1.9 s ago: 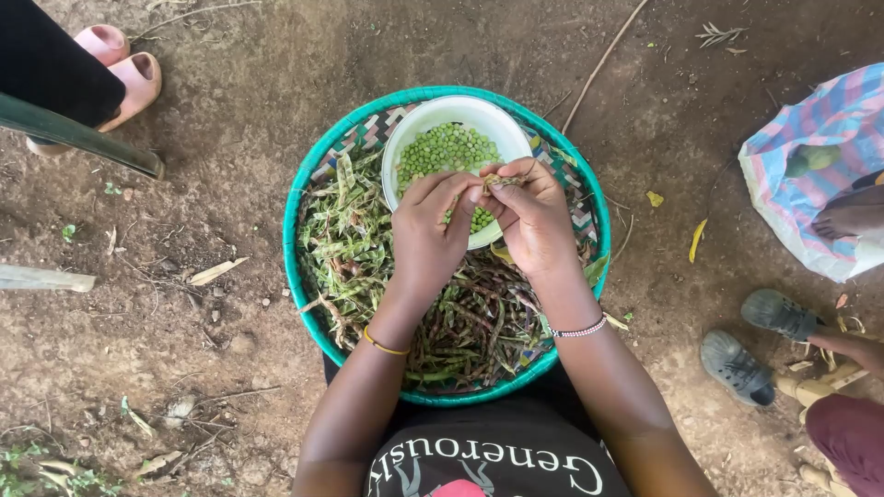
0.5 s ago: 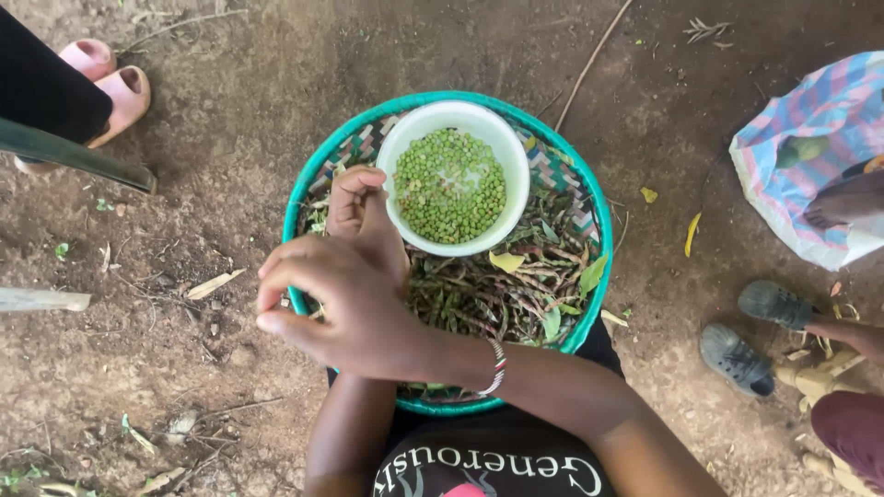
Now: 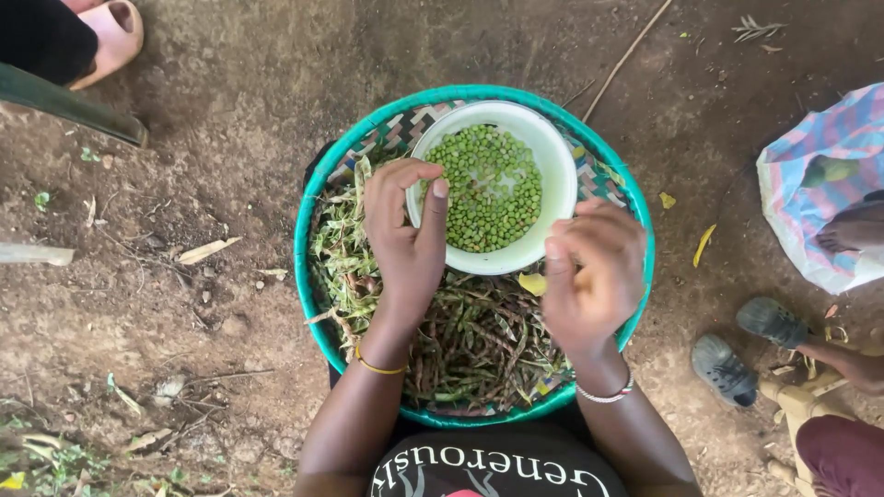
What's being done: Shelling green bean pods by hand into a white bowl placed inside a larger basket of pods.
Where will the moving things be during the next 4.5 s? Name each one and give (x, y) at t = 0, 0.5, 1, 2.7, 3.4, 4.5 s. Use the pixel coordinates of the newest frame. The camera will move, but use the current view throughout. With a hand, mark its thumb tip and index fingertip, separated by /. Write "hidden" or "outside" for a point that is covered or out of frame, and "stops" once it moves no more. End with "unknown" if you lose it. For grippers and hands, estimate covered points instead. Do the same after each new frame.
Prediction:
white bowl of shelled beans: (492, 186) (499, 183) (498, 192) (487, 196) (506, 191) (481, 207)
left hand: (429, 177)/(440, 168) (440, 181)/(421, 133) (415, 192)/(433, 157) (503, 246)/(481, 253) (483, 246)/(486, 251) (488, 229)/(484, 228)
right hand: (558, 238)/(553, 239) (553, 219)/(533, 206) (518, 211)/(476, 196) unknown

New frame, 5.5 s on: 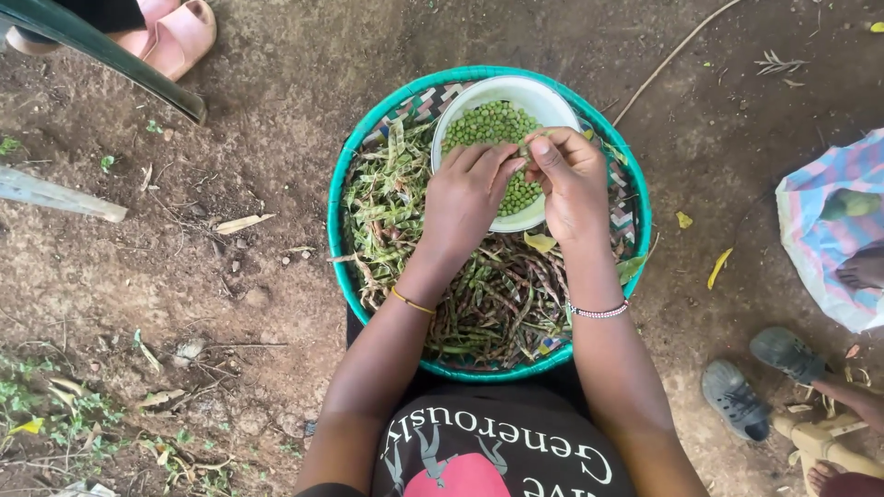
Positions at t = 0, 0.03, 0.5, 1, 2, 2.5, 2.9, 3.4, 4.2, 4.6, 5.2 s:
green bean pod: (526, 145) (526, 147) (530, 157) (523, 152) (509, 157) (494, 160) (480, 159) (498, 152) (516, 154) (525, 151) (540, 157)
left hand: (521, 162)/(514, 147) (522, 163)/(514, 150) (523, 162)/(530, 180) (518, 156)/(522, 156) (492, 145)/(513, 171) (478, 141)/(504, 160) (456, 134)/(476, 150) (484, 135)/(509, 154) (507, 146)/(518, 146) (508, 145)/(529, 139) (524, 158)/(534, 151)
right hand: (536, 141)/(530, 140) (538, 140)/(531, 141) (540, 142)/(527, 150) (531, 147)/(527, 159) (522, 155)/(511, 157) (496, 173)/(494, 171) (480, 197)/(477, 198) (499, 164)/(501, 161) (526, 152)/(518, 170) (540, 145)/(534, 166) (547, 149)/(544, 166)

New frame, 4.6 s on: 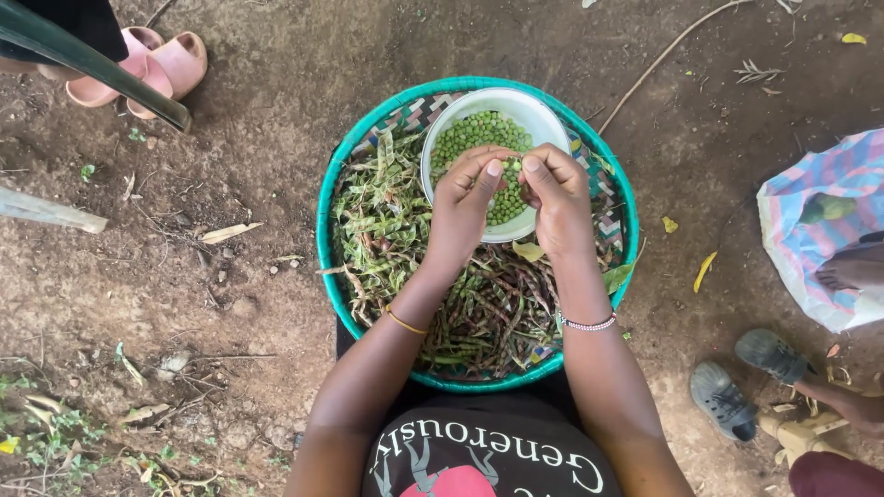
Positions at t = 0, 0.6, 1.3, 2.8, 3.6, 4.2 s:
green bean pod: (512, 164) (527, 169) (539, 161) (518, 164) (515, 178) (517, 183)
left hand: (496, 159)/(516, 153) (511, 171)/(521, 164) (475, 156)/(492, 154) (515, 179)/(510, 161) (504, 173)/(514, 178) (509, 176)/(515, 187)
right hand: (527, 157)/(522, 178) (534, 161)/(532, 179) (531, 167)/(523, 128) (528, 165)/(535, 156) (526, 173)/(535, 160) (523, 175)/(534, 163)

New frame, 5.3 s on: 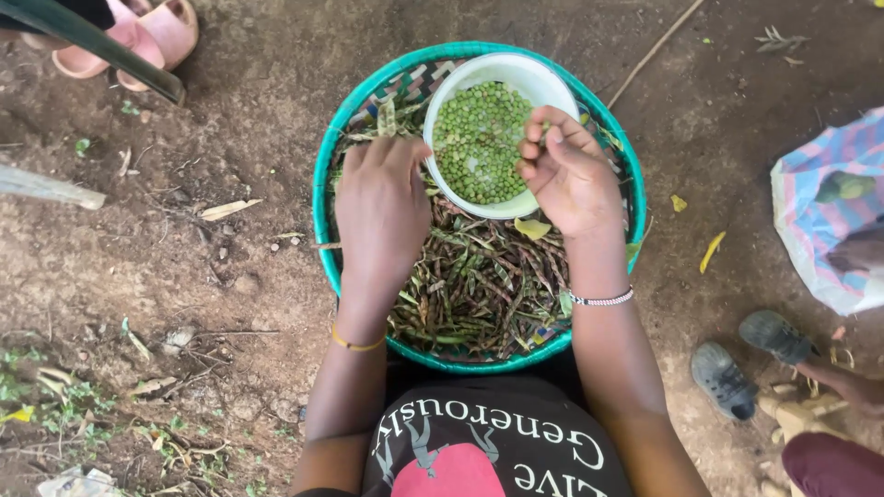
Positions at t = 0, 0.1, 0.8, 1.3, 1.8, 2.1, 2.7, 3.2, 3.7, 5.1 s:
green bean pod: (544, 134) (549, 139) (521, 143) (513, 159) (520, 152) (514, 150) (501, 155) (501, 149) (496, 155) (518, 149)
left hand: (417, 163)/(428, 160) (416, 184)/(418, 186) (506, 134)/(514, 158) (510, 149)/(507, 173) (506, 147)/(518, 150) (499, 141)/(514, 151) (496, 154)/(496, 152) (485, 143)/(490, 152) (478, 145)/(485, 156) (484, 148)/(501, 160)
right hand: (550, 134)/(535, 113) (556, 134)/(544, 113) (522, 147)/(532, 140) (518, 155)/(525, 164) (530, 147)/(530, 143) (520, 149)/(522, 146) (506, 154)/(504, 140) (501, 161)/(507, 133) (508, 155)/(506, 144) (521, 147)/(528, 146)

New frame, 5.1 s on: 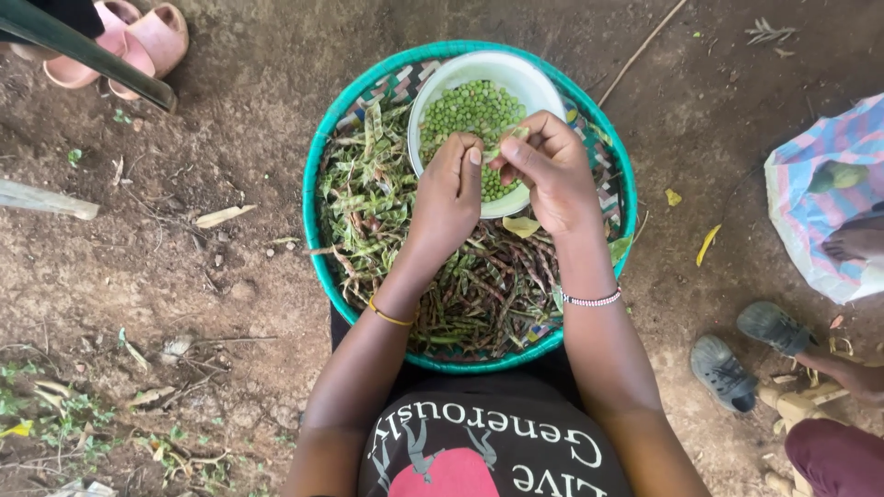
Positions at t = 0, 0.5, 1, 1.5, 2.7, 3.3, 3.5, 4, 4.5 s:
green bean pod: (503, 144) (495, 147) (491, 158) (486, 150) hidden hidden hidden hidden hidden
yellow leaf: (521, 226) (521, 226) (521, 226) (521, 226) (529, 226) (435, 257) stops
left hand: (469, 144)/(486, 156) (475, 143)/(492, 146) (481, 152)/(491, 157) (466, 145)/(475, 149) (518, 277)/(548, 253) (478, 332)/(480, 286) (504, 299)/(496, 284) (475, 270)/(482, 258) (513, 286)/(485, 293)
right hand: (506, 142)/(514, 140) (505, 145)/(500, 137) (496, 148)/(495, 143) (485, 157)/(490, 136) (617, 103)/(626, 90) (608, 102)/(617, 94) (605, 101)/(614, 92) stops

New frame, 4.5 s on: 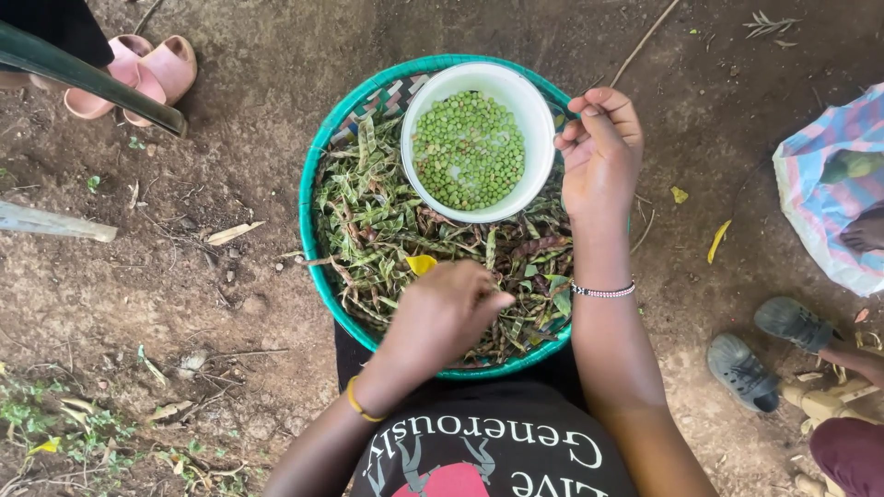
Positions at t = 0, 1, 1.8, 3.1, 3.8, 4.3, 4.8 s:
green bean pod: hidden hidden hidden (500, 138) (487, 133) (485, 140) (479, 139)
left hand: (505, 291)/(479, 299) (489, 271)/(498, 276) (478, 319)/(489, 327) (493, 132)/(497, 123) (485, 127)/(487, 119) (481, 133)/(487, 124) (479, 119)/(483, 131)
right hand: (585, 107)/(592, 100) (582, 106)/(590, 99) (579, 107)/(587, 99) (511, 132)/(493, 155) (496, 128)/(489, 157) (493, 138)/(488, 171) (486, 139)/(480, 164)

